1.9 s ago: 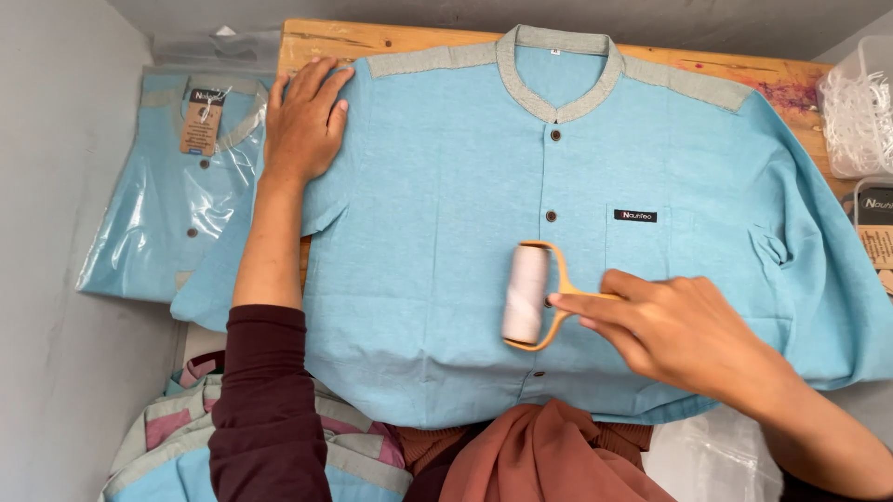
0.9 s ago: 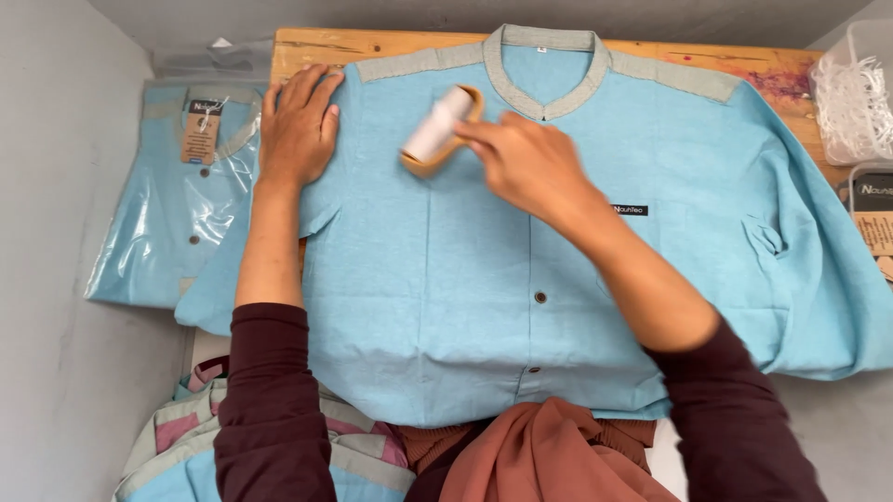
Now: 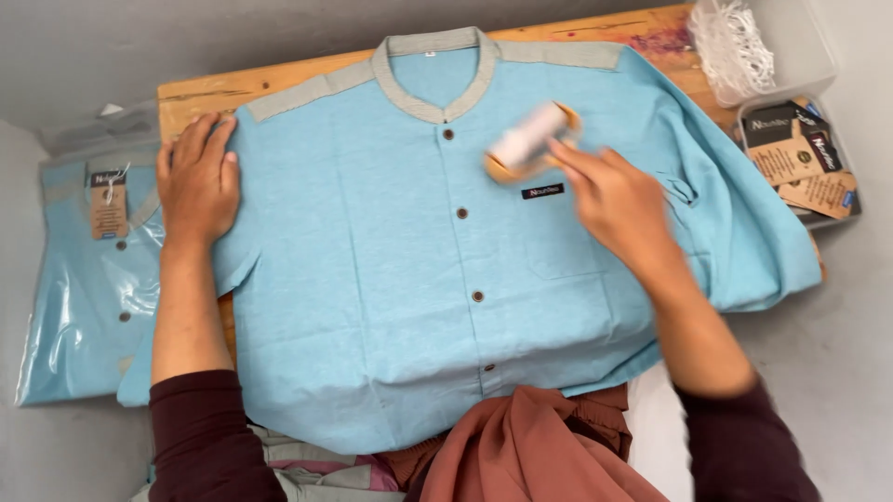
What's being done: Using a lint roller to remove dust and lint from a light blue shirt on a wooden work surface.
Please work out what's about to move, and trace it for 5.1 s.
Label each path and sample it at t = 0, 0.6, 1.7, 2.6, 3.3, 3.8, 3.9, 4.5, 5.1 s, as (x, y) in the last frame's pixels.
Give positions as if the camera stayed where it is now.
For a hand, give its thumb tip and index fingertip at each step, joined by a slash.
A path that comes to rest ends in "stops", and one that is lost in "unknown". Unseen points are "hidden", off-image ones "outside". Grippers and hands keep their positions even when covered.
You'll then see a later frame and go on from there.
lint roller with yellow handle: (543, 149) (664, 249) (676, 300) (474, 289) (523, 297) (518, 261) (572, 254) (526, 139) (788, 239)
left hand: (228, 156)/(232, 120) (227, 159)/(231, 123) (228, 241)/(221, 220) (259, 407)/(238, 401) (250, 403)/(242, 400) (248, 402)/(242, 400) (248, 402)/(242, 400) (250, 404)/(241, 401) (246, 408)/(240, 407)
right hand: (572, 172)/(553, 145) (690, 278)/(668, 245) (722, 333)/(695, 302) (506, 291)/(481, 295) (565, 308)/(530, 298) (570, 265)/(540, 256) (626, 262)/(595, 250) (562, 165)/(540, 140) (810, 283)/(825, 245)

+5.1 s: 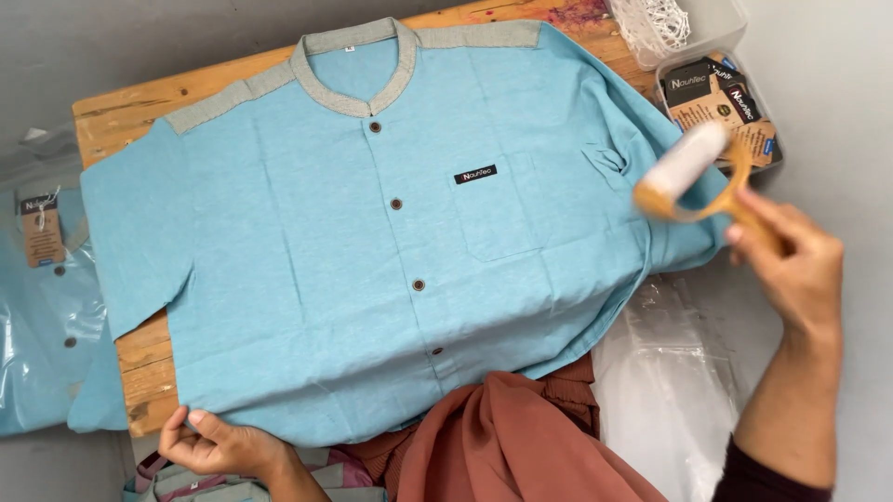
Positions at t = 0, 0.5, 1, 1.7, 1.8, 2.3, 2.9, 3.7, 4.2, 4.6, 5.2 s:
lint roller with yellow handle: (707, 187) (736, 109) (736, 109) (736, 109) (736, 109) (736, 109) (736, 109) (472, 175) (414, 87) (537, 205) (524, 156)
light blue button-up shirt: (399, 229) (399, 229) (402, 235) (394, 202) (393, 199) (402, 194) (405, 194) (394, 190) stops
left hand: (189, 413)/(185, 414) (191, 418)/(168, 433) (191, 422)/(210, 426) outside/(3, 144) (53, 98)/(60, 115) (131, 101)/(143, 110) (143, 101)/(145, 108) (171, 169)/(129, 140) (173, 172)/(146, 145) (171, 172)/(150, 144) (171, 173)/(173, 148)
right hand: (731, 227)/(741, 188) (727, 200)/(728, 188) (644, 269)/(656, 273) outside outside outside (644, 44)/(637, 31) (499, 203)/(492, 175) (440, 124)/(429, 86) (563, 241)/(550, 202) (544, 208)/(532, 168)

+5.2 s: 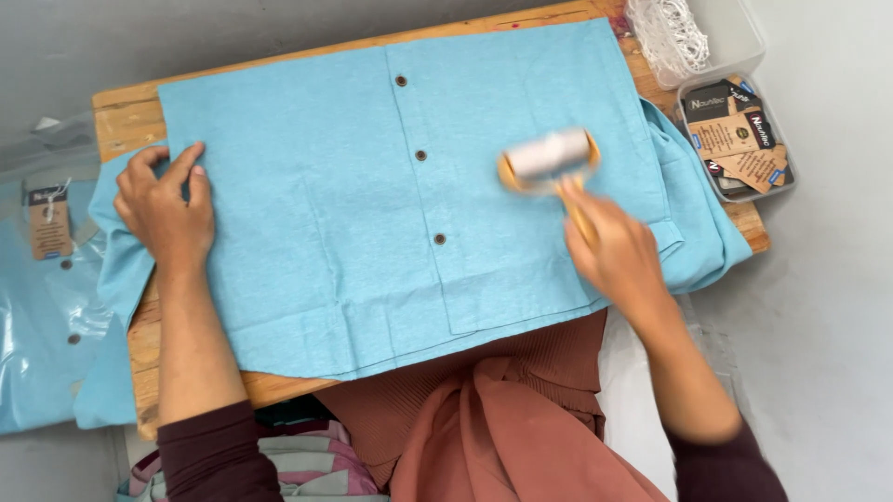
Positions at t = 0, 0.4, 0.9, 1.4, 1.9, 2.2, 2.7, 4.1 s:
lint roller with yellow handle: (558, 173) (594, 169) (592, 125) (613, 132) (606, 123) (552, 219) (510, 138) (320, 118)
left hand: (195, 173)/(198, 148) (192, 170)/(199, 148) (192, 171)/(200, 149) (192, 173)/(197, 151) (193, 175)/(198, 152) (193, 179)/(198, 156) (193, 177)/(200, 156) (192, 177)/(170, 147)
right hand: (573, 224)/(563, 184) (611, 207)/(600, 172) (608, 170)/(599, 129) (625, 170)/(619, 131) (616, 150)/(607, 119) (576, 252)/(561, 213) (532, 177)/(518, 137) (349, 109)/(331, 110)

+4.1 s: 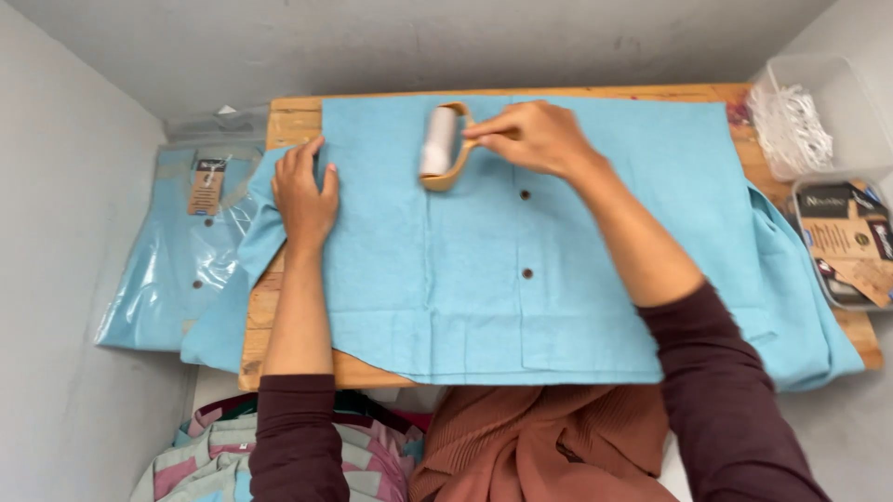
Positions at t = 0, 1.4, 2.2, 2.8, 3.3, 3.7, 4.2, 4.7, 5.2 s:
lint roller with yellow handle: (455, 142) (495, 147) (451, 222) (342, 257) (463, 325) (386, 318) (408, 202) (496, 197) (341, 118)
left hand: (332, 170)/(324, 143) (321, 162)/(308, 172) (311, 170)/(303, 186) (313, 166)/(302, 182) (311, 163)/(297, 182) (310, 161)/(296, 182) (262, 153)/(281, 148) (307, 160)/(292, 151) (308, 169)/(294, 155)
right hand: (481, 139)/(466, 137) (522, 148)/(505, 144) (488, 234)/(463, 223) (379, 275)/(353, 258) (502, 340)/(470, 325) (430, 334)/(397, 319) (442, 212)/(415, 201) (524, 193)/(498, 191) (375, 125)/(352, 117)

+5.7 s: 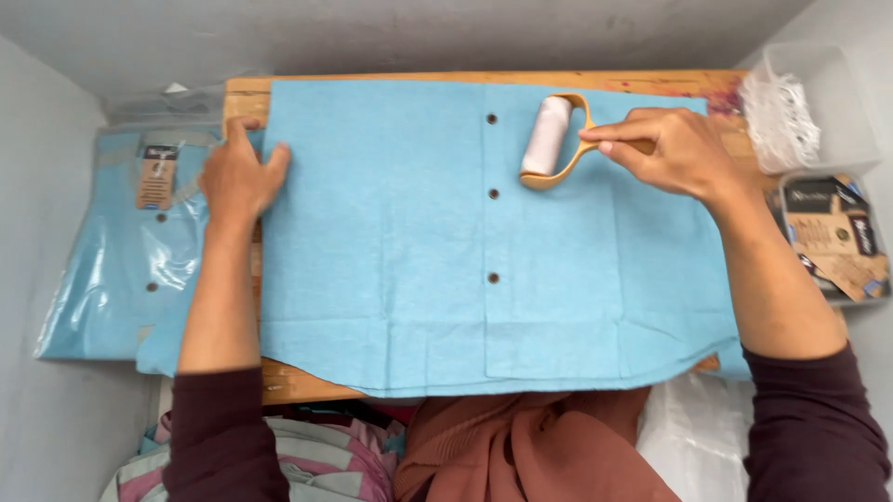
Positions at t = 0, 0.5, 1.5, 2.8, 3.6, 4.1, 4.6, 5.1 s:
lint roller with yellow handle: (567, 139) (671, 138) (543, 231) (708, 351) (574, 203) (559, 262) (608, 324) (347, 333)
left hand: (282, 143)/(256, 128) (276, 123)/(257, 131) (270, 117)/(252, 134) (262, 116)/(243, 131) (278, 176)/(272, 158) (274, 177)/(268, 160) (268, 273)/(251, 248) (250, 310)/(233, 285)
right hand: (600, 142)/(579, 133) (702, 143)/(686, 131) (591, 243)/(566, 229) (720, 406)/(722, 354) (581, 258)/(580, 210) (601, 302)/(583, 276) (658, 347)/(624, 328) (385, 337)/(366, 336)

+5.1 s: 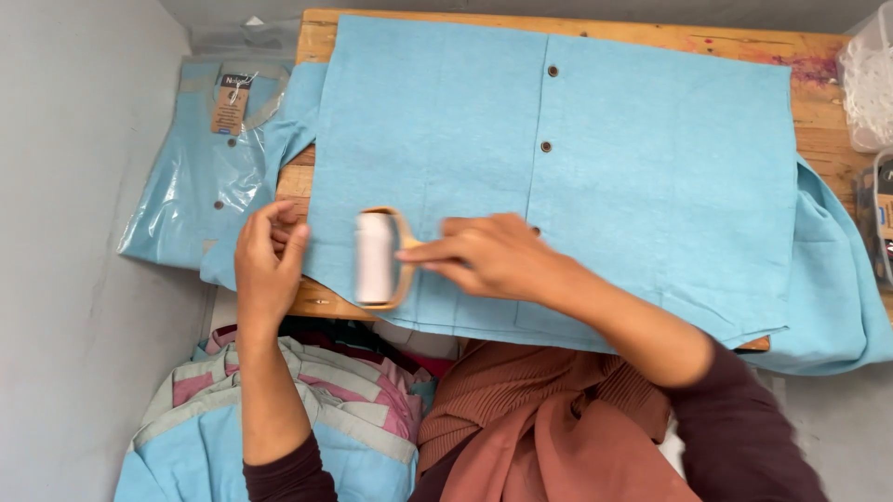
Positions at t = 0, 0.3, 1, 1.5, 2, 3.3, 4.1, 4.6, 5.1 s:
lint roller with yellow handle: (393, 257) (538, 199) (524, 146) (394, 18) (631, 92) (705, 133) (749, 129) (639, 198) (620, 147)
left hand: (305, 231)/(291, 206) (328, 240)/(309, 210) (322, 197)/(320, 187) (311, 61)/(315, 50) (341, 76)/(323, 50) (334, 72)/(323, 50) stops
right hand: (429, 264)/(411, 263) (571, 213)/(550, 212) (553, 143)/(530, 142) (424, 33)/(404, 25) (668, 100)/(646, 88) (731, 176)/(718, 141) (754, 174)/(761, 138) (655, 242)/(652, 201) (630, 200)/(629, 157)

